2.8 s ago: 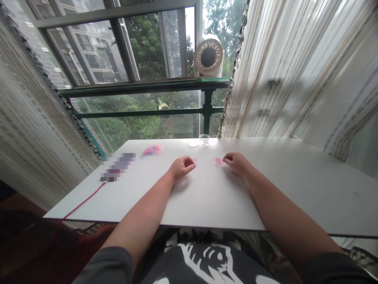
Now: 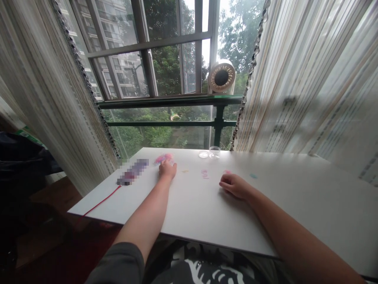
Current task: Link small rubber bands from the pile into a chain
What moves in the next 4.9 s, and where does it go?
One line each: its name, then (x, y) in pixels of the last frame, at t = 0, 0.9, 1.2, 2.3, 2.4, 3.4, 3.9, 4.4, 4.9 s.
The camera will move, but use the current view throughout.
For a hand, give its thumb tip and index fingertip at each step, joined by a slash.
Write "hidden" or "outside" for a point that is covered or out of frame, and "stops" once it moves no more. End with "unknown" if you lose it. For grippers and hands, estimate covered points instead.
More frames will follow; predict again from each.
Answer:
small pink rubber band: hidden (172, 157) (205, 173) (216, 184) stops
left hand: (175, 164)/(170, 159) (173, 157)/(171, 156) (204, 174)/(204, 173) (213, 185)/(214, 185) stops

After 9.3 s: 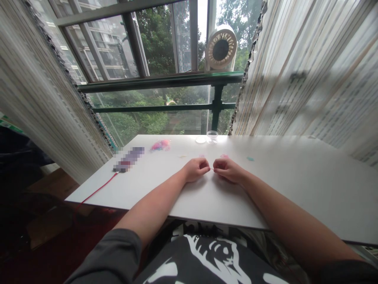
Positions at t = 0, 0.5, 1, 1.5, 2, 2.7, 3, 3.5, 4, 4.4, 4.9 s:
small pink rubber band: (211, 169) (211, 166) (213, 169) (213, 169) (211, 166) (210, 167) (214, 166) (227, 161) (228, 160) hidden hidden
left hand: (210, 169)/(208, 170) (208, 166)/(206, 167) (203, 160)/(201, 162) (202, 161)/(201, 162) (207, 165)/(207, 166) (207, 168)/(207, 168) (207, 168)/(207, 168) (178, 154)/(177, 153) (174, 156)/(174, 153) (172, 157)/(173, 153) (177, 152)/(171, 150)
right hand: (215, 171)/(217, 172) (217, 168)/(219, 170) (214, 170)/(216, 171) (215, 171)/(216, 171) (213, 168)/(214, 169) (214, 168)/(215, 170) (219, 166)/(221, 168) (229, 161)/(229, 163) (231, 160)/(230, 162) (220, 166)/(222, 171) (216, 170)/(220, 174)

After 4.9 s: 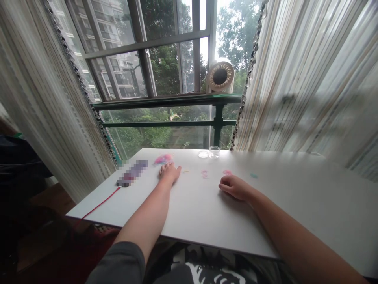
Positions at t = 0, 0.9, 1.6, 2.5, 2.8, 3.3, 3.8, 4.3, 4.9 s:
small pale rubber band: hidden hidden (181, 167) (213, 177) (195, 166) (186, 162) hidden hidden hidden
left hand: (180, 167)/(174, 164) (176, 168)/(174, 166) (180, 169)/(182, 167) (212, 181)/(215, 180) (194, 166)/(194, 163) (185, 165)/(188, 162) (198, 175)/(201, 175) (199, 176)/(200, 176) (202, 176)/(202, 175)

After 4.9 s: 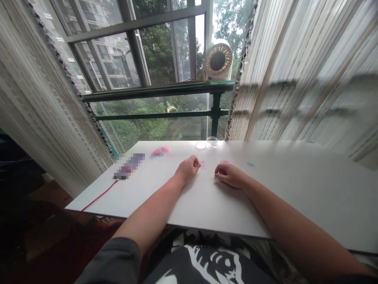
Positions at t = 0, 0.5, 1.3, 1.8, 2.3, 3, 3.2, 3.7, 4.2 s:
small purple rubber band: (200, 166) (213, 175) stops
left hand: (199, 166)/(199, 165) (211, 175)/(210, 173) (212, 179)/(211, 175) (212, 177)/(212, 175) (211, 176)/(212, 176) (212, 176)/(212, 176) (212, 176)/(211, 177) (213, 179)/(212, 176) (210, 176)/(210, 176)

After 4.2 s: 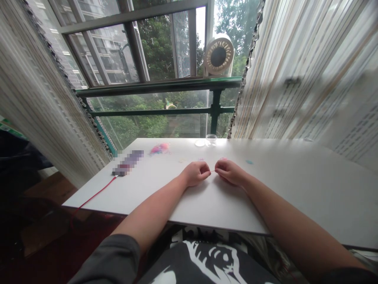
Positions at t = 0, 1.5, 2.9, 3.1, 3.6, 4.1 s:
left hand: (209, 174)/(209, 174) (202, 166)/(200, 167) (204, 170)/(203, 170) stops

